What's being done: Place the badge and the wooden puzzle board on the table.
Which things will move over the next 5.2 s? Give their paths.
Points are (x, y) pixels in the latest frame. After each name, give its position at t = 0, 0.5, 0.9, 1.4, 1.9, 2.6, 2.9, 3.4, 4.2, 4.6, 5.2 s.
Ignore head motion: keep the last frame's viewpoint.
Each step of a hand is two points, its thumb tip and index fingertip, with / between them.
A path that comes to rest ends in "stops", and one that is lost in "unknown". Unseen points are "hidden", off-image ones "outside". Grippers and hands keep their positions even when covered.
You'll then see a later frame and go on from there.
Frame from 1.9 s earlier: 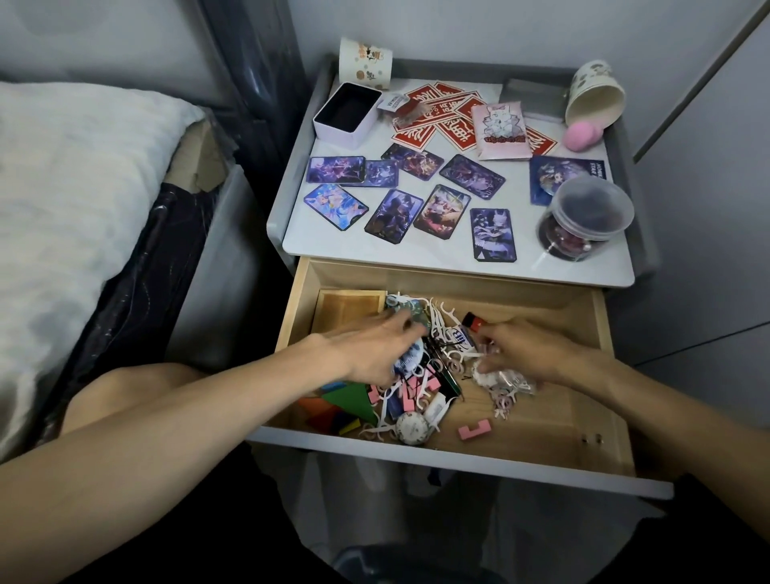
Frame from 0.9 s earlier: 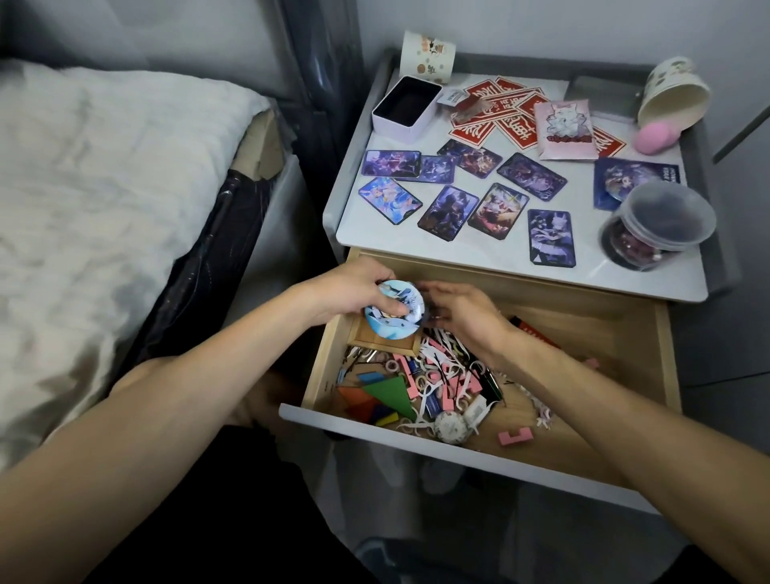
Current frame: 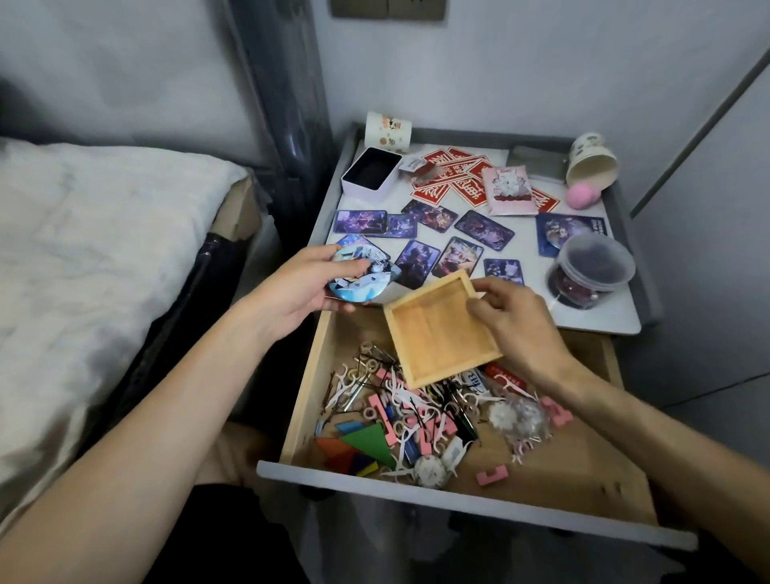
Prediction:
round blue badge: (360, 273) (403, 196) (436, 178) (440, 179) (520, 194) (563, 221) stops
wooden puzzle board: (442, 328) (484, 165) stops
pile of clips and floss picks: (421, 415) (421, 415) (421, 415) (421, 415) (421, 415) (421, 415) (426, 414) (430, 414) (463, 422) (470, 423) (476, 416)
left hand: (371, 262)/(373, 260) (408, 186)/(405, 184) (441, 168)/(437, 166) (440, 173)/(435, 168) (466, 193)/(469, 191) (354, 291)/(347, 297) (334, 326)/(315, 325) (317, 322)/(315, 310) (313, 322)/(318, 313) (313, 322)/(318, 317) (313, 324)/(318, 320)
right hand: (480, 287)/(467, 275) (503, 170)/(496, 160) (499, 171)/(511, 158) (492, 176)/(489, 171) (527, 182)/(528, 179) (460, 249)/(450, 242) (366, 378)/(358, 357) (361, 398)/(363, 386) (367, 381)/(355, 343) (445, 374)/(439, 358) (399, 392)/(395, 393)

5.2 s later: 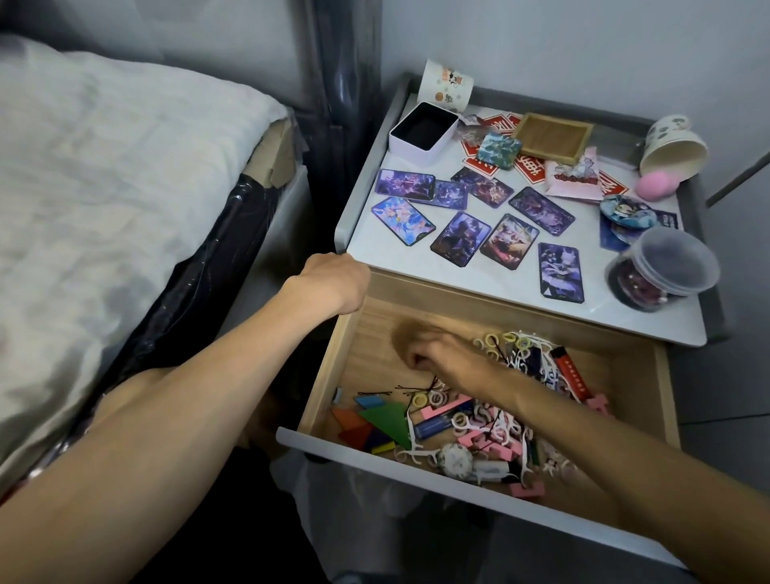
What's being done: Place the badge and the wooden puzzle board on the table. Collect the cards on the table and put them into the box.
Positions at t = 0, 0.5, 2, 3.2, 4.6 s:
white box with black interior: (423, 132) (423, 132) (423, 132) (423, 132) (394, 144)
pile of clips and floss picks: (503, 409) (511, 402) (511, 402) (509, 423) (513, 394)
left hand: (343, 291)/(347, 287) (345, 292)/(348, 291) (344, 294)/(345, 292) (348, 292)/(348, 289) (373, 126)/(377, 146)
right hand: (423, 374)/(419, 375) (366, 387)/(349, 386) (393, 370)/(387, 370) (477, 359)/(481, 354) (412, 173)/(411, 157)

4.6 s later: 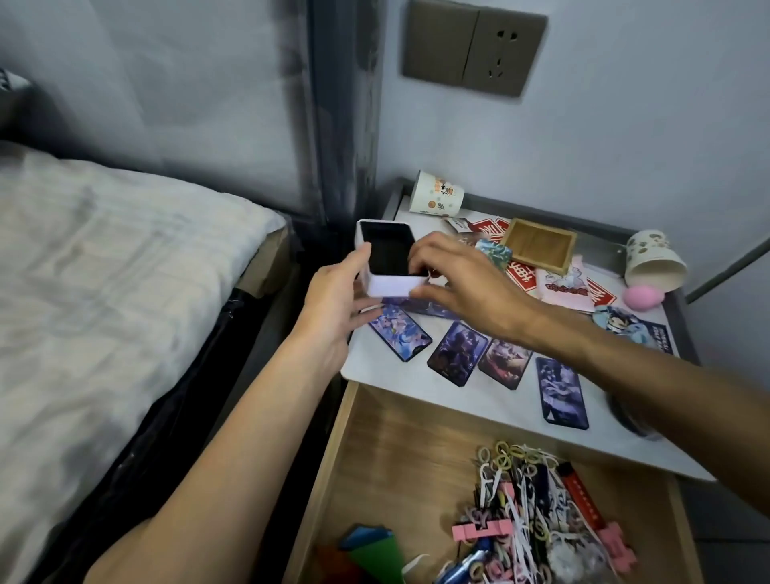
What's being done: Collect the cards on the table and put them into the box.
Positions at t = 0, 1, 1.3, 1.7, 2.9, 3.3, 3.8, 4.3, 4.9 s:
white box with black interior: (390, 256) (316, 272) (319, 269) (320, 271) (312, 273) (390, 309) (510, 425) (506, 429) (516, 442)
purple character card: (405, 302) (407, 281) (412, 277) (400, 338) (382, 326) (519, 353) (561, 426) (551, 429) (516, 439)
light blue character card: (399, 331) (399, 331) (399, 331) (399, 331) (393, 347) (478, 357) (518, 426) (503, 429) hidden
left hand: (371, 254)/(375, 267) (308, 275)/(310, 263) (310, 273)/(312, 260) (313, 277)/(314, 266) (305, 277)/(308, 266) (379, 299)/(384, 295) (512, 413)/(505, 400) (507, 421)/(498, 407) (517, 433)/(507, 417)
right hand: (409, 296)/(408, 281) (400, 293)/(417, 268) (406, 273)/(415, 259) (378, 340)/(415, 309) (376, 342)/(391, 316) (509, 337)/(503, 329) (556, 414)/(553, 404) (541, 409)/(556, 424) (526, 426)/(543, 429)

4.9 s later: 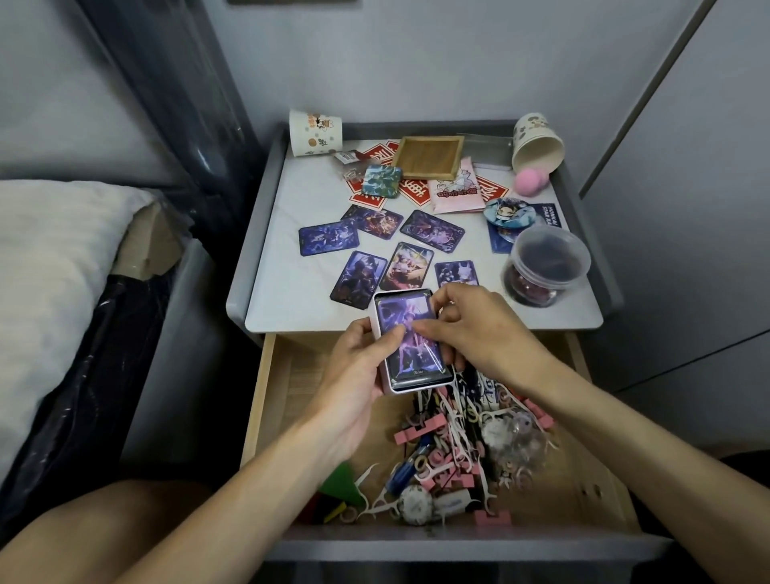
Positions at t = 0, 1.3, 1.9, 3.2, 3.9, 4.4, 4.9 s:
white box with black interior: (411, 341) (333, 299) (335, 301) (374, 318) (390, 329) (396, 335) (398, 336)
purple character card: (411, 338) (330, 296) (332, 297) (354, 315) hidden hidden hidden
red and cream character card: (407, 269) (412, 290) (413, 297) (384, 316) (391, 326) (387, 331) hidden
purple and white character card: (457, 276) (453, 295) hidden (402, 305) (427, 309) (420, 319) (399, 335)
left hand: (405, 332)/(401, 322) (327, 293)/(328, 289) (329, 295)/(328, 291) (369, 315)/(364, 309) (388, 321)/(380, 311) (389, 324)/(386, 318) (393, 330)/(388, 323)
right hand: (410, 323)/(428, 322) (438, 354)/(426, 303) (430, 317)/(413, 262) (425, 347)/(387, 266) (419, 313)/(424, 292) (412, 322)/(416, 305) (404, 329)/(417, 326)

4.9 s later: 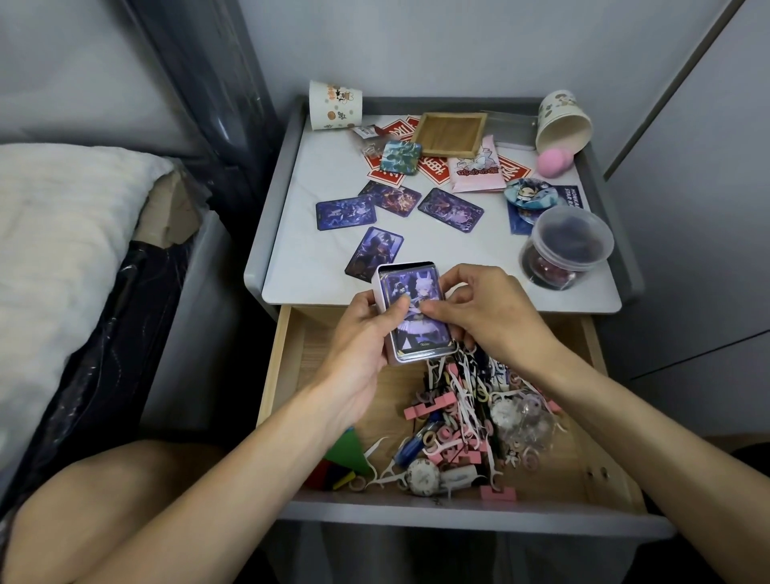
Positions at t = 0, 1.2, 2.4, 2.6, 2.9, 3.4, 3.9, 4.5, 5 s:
white box with black interior: (414, 312) (258, 223) (277, 226) (327, 245) (402, 297) (404, 293) (388, 294) (404, 308) (436, 348)
purple and white character card: (415, 311) (258, 222) (276, 226) (323, 241) (387, 299) (387, 300) (374, 296) (402, 308) hidden
dark blue character card: (345, 212) (336, 210) (371, 161) (404, 202) (447, 279) (469, 282) (446, 295) (471, 296) (452, 293)
purple and orange character card: (390, 197) hidden (350, 187) (362, 212) (416, 297) (420, 295) (404, 291) (462, 349) (450, 344)
left hand: (410, 305)/(404, 299) (255, 223)/(267, 220) (278, 225)/(286, 223) (330, 244)/(330, 240) (403, 291)/(394, 280) (402, 290)/(395, 280) (392, 290)/(385, 281) (405, 302)/(401, 291) (437, 335)/(437, 320)
right hand: (421, 305)/(434, 302) (340, 224)/(345, 192) (377, 173)/(384, 169) (416, 207)/(410, 215) (451, 275)/(451, 289) (478, 284)/(473, 297) (440, 317)/(435, 317) (477, 315)/(467, 307) (459, 310)/(448, 284)

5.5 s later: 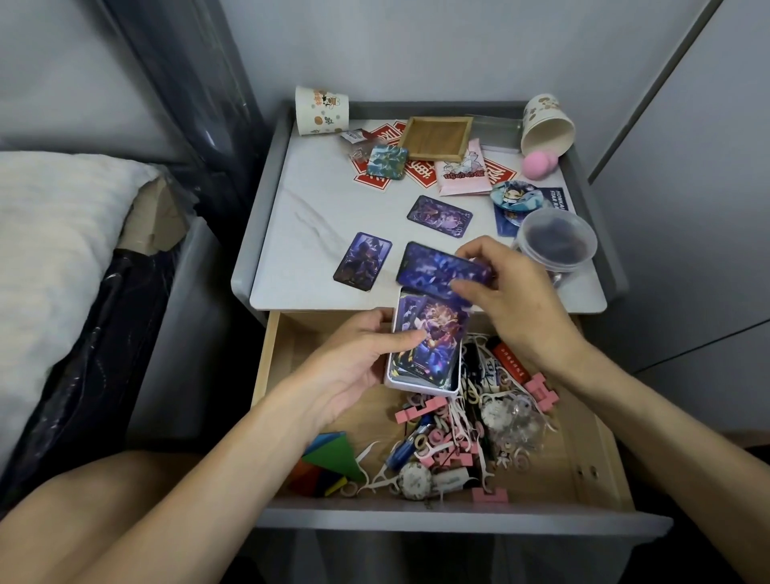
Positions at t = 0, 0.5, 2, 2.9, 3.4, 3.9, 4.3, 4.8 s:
white box with black interior: (427, 344) (414, 328) (422, 335) (423, 332) (416, 329) (413, 325) (391, 308) (279, 243)
dark blue character card: (444, 273) (460, 316) (428, 337) (422, 329) (414, 324) (411, 322) (388, 303) (277, 238)
purple and orange character card: (430, 337) (415, 320) hidden hidden hidden hidden hidden hidden
left hand: (424, 341)/(424, 325) (410, 325)/(412, 314) (421, 333)/(411, 308) (419, 329)/(418, 317) (413, 322)/(409, 314) (410, 317)/(406, 307) (382, 297)/(377, 290) (277, 240)/(279, 240)
right hand: (453, 280)/(451, 263) (456, 287)/(460, 280) (430, 314)/(447, 297) (420, 341)/(420, 285) (414, 363)/(404, 287) (408, 356)/(394, 286) (392, 319)/(381, 266) (383, 223)/(411, 209)

